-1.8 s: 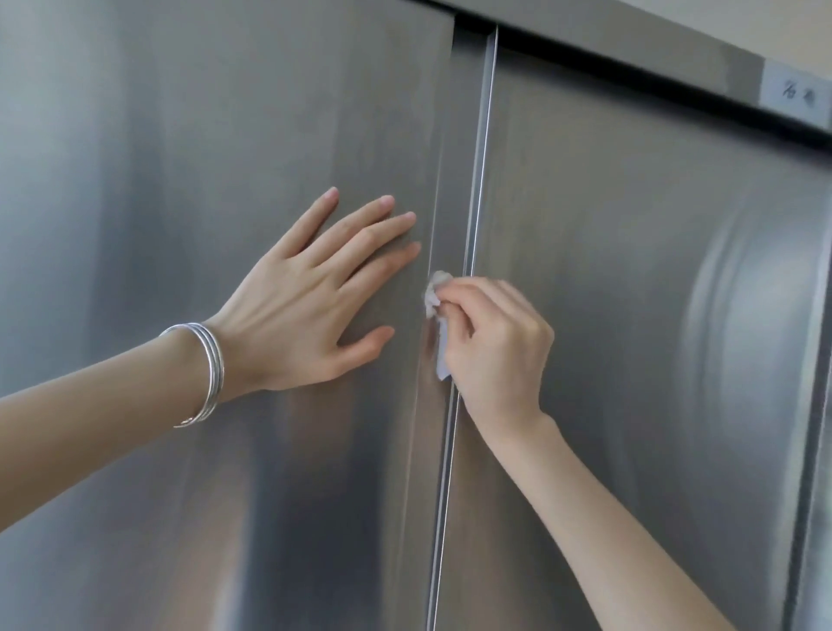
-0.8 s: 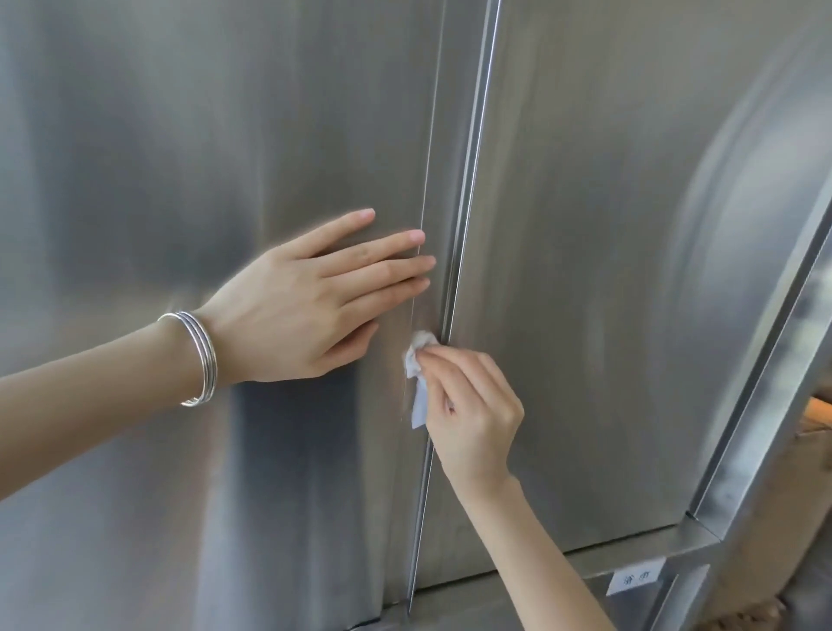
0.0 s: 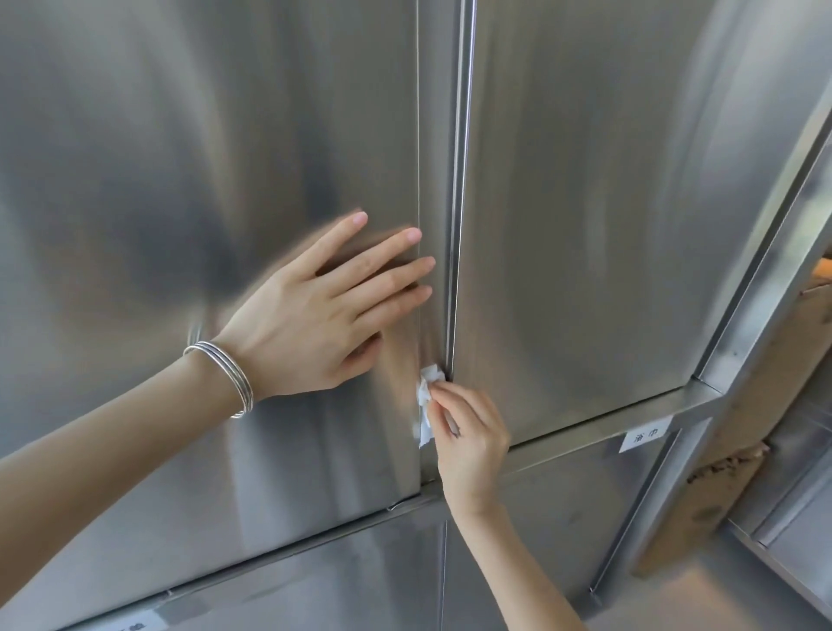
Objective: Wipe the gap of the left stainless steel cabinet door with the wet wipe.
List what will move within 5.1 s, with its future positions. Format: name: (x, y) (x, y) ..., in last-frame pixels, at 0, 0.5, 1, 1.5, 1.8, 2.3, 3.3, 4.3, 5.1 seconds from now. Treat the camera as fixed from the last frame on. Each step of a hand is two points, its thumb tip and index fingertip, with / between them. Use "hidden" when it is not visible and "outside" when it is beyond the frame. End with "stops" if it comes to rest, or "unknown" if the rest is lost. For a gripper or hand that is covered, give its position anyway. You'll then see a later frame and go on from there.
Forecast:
white wet wipe: (428, 396) (427, 435) (431, 400) (515, 453) (669, 416) outside (792, 219) outside outside
stainless steel sliding cabinet door: (611, 195) (611, 195) (611, 195) (611, 195) (611, 195) (611, 195) (625, 77) (568, 38) outside
left hand: (382, 315)/(419, 267) (385, 314)/(418, 272) (382, 316)/(417, 273) (464, 306)/(463, 296) (613, 292)/(605, 283) (769, 228)/(783, 206) (699, 208)/(746, 145) (698, 38)/outside outside
right hand: (440, 393)/(435, 389) (438, 427)/(432, 429) (453, 382)/(443, 389) (527, 437)/(525, 443) (672, 402)/(675, 405) outside (795, 208)/(806, 202) outside outside

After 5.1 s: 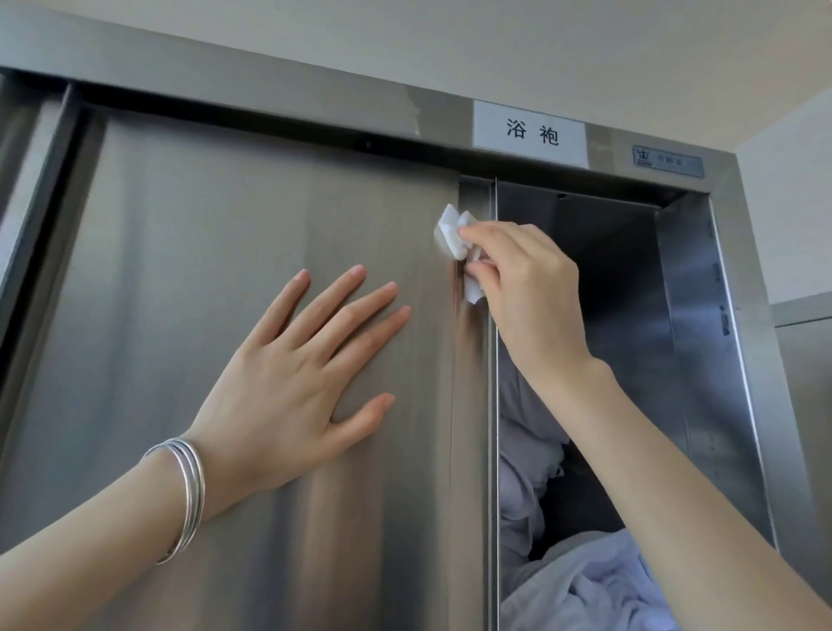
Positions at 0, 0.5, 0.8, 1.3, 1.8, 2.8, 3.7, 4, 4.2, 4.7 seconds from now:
white wet wipe: (459, 245) (461, 248) (461, 257) (461, 326) (453, 457) outside outside outside outside outside
left hand: (385, 390)/(396, 306) (385, 388)/(394, 307) (383, 387)/(393, 306) (382, 388)/(389, 304) (375, 613)/(387, 492) outside/(384, 516) outside/(386, 518) outside/(400, 550) outside outside
right hand: (485, 266)/(471, 235) (476, 248)/(467, 241) (475, 250)/(465, 245) (476, 322)/(463, 314) (478, 463)/(463, 454) outside outside outside outside outside

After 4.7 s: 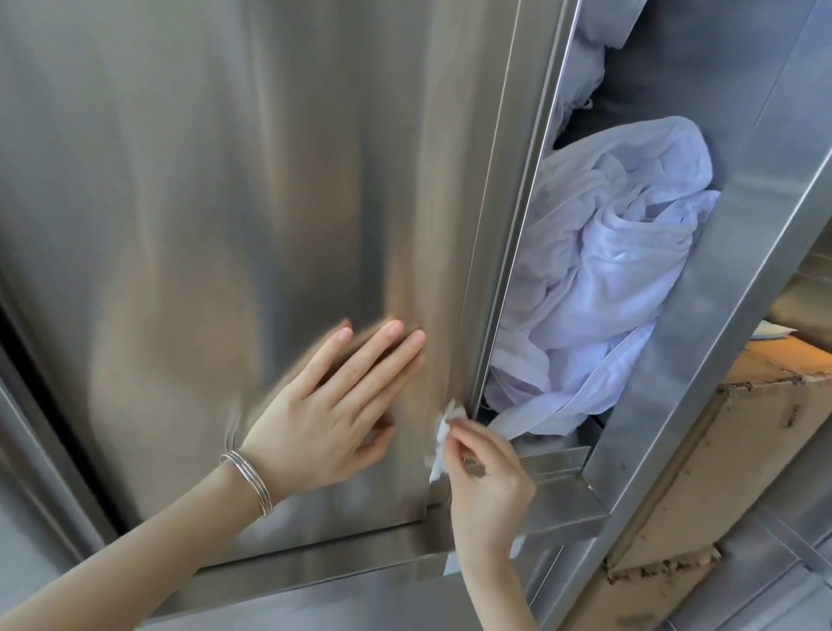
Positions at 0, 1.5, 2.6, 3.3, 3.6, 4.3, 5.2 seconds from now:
white wet wipe: (445, 436) (572, 505) (580, 484) outside outside hidden outside
stainless steel sliding cabinet door: (273, 221) (372, 258) (351, 318) (351, 318) (351, 318) (351, 318) hidden
left hand: (381, 407)/(409, 336) (516, 391)/(557, 330) (573, 413)/(591, 380) outside outside unknown
right hand: (447, 428)/(447, 426) (583, 510)/(580, 499) (589, 485)/(588, 476) outside outside unknown

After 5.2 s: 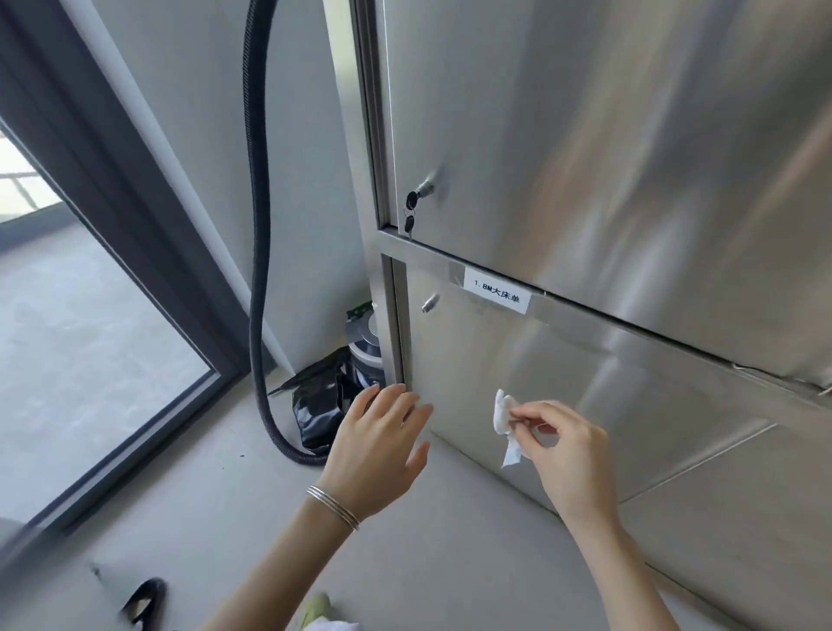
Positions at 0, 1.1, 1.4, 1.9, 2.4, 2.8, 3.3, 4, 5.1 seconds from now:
white wet wipe: (506, 423) (395, 292) (392, 279) (394, 262) (397, 295) (401, 306) (400, 325) (403, 342) (405, 367)
left hand: (421, 449)/(424, 417) (374, 316)/(386, 289) (385, 302)/(384, 273) (394, 304)/(383, 273) (387, 303)/(384, 273) (388, 302)/(385, 272) (391, 297)/(391, 287) (395, 320)/(394, 309) (396, 339)/(395, 330)
right hand: (514, 425)/(510, 419) (405, 295)/(398, 290) (401, 282)/(395, 279) (397, 272)/(397, 264) (401, 300)/(398, 301) (408, 310)/(397, 311) (406, 329)/(400, 327) (407, 346)/(402, 347) (404, 368)/(406, 371)

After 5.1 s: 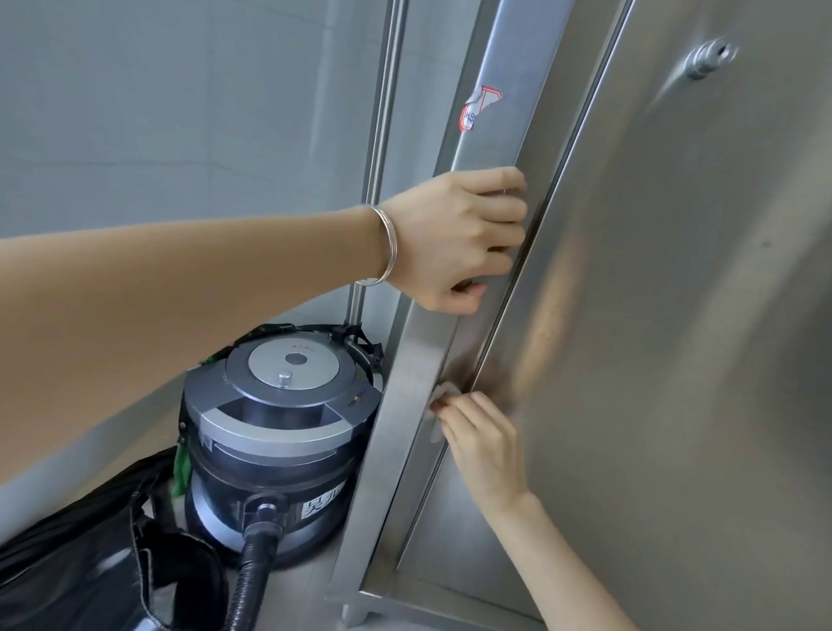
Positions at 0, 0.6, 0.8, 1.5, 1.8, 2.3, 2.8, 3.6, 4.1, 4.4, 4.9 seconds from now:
white wet wipe: (442, 397) (428, 432) (422, 448) (409, 485) (412, 472) (396, 519) (390, 532) (376, 564) (471, 558) (749, 418) hidden
left hand: (482, 274)/(470, 255) (450, 365)/(438, 351) (449, 363)/(439, 352) (439, 380)/(429, 370) (423, 419)/(410, 412) (423, 424)/(416, 417) (423, 433)/(413, 426) (420, 427)/(406, 420) (425, 456)/(446, 442) (577, 374)/(570, 351) unknown
right hand: (447, 397)/(442, 411) (435, 428)/(432, 444) (423, 447)/(423, 465) (414, 477)/(416, 499) (418, 473)/(414, 476) (398, 518)/(398, 529) (391, 527)/(390, 535) (380, 605)/(387, 599) (496, 573)/(488, 579) (784, 463)/(810, 435) unknown

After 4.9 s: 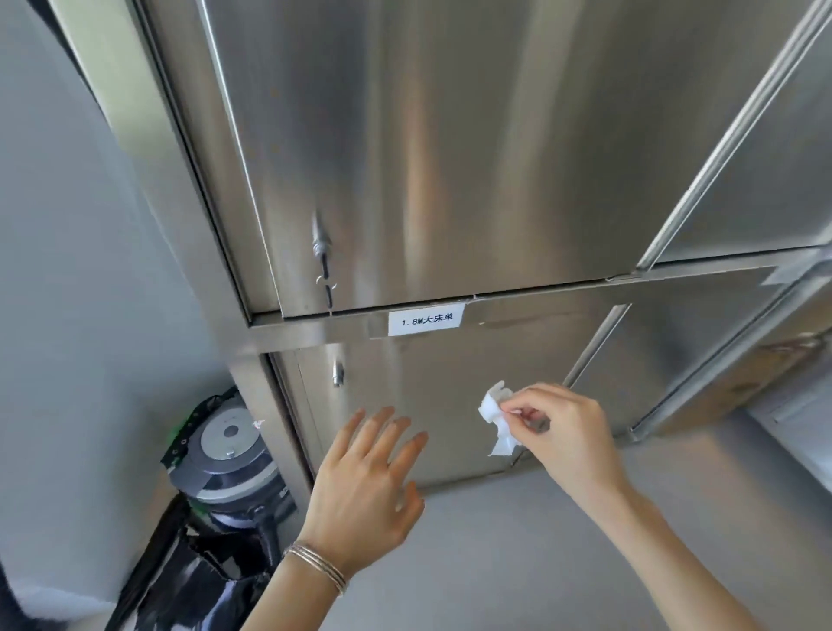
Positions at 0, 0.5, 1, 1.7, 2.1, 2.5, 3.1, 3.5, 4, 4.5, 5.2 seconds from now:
white wet wipe: (498, 414) (703, 388) (712, 339) (629, 331) (620, 313) (615, 313) (606, 334) (595, 333) (598, 330) (606, 320) (608, 325)
left hand: (408, 485)/(417, 444) (600, 421)/(591, 391) (641, 377)/(648, 343) (568, 349)/(583, 327) (562, 349)/(578, 325) (569, 344)/(577, 320) stops
right hand: (518, 423)/(511, 422) (721, 393)/(725, 397) (726, 340)/(726, 341) (645, 331)/(637, 335) (629, 316)/(623, 318) (618, 317)/(613, 322) (618, 339)/(601, 334) (597, 340)/(599, 330) (594, 343)/(603, 322) (600, 331)/(612, 309) (591, 343)/(606, 319)

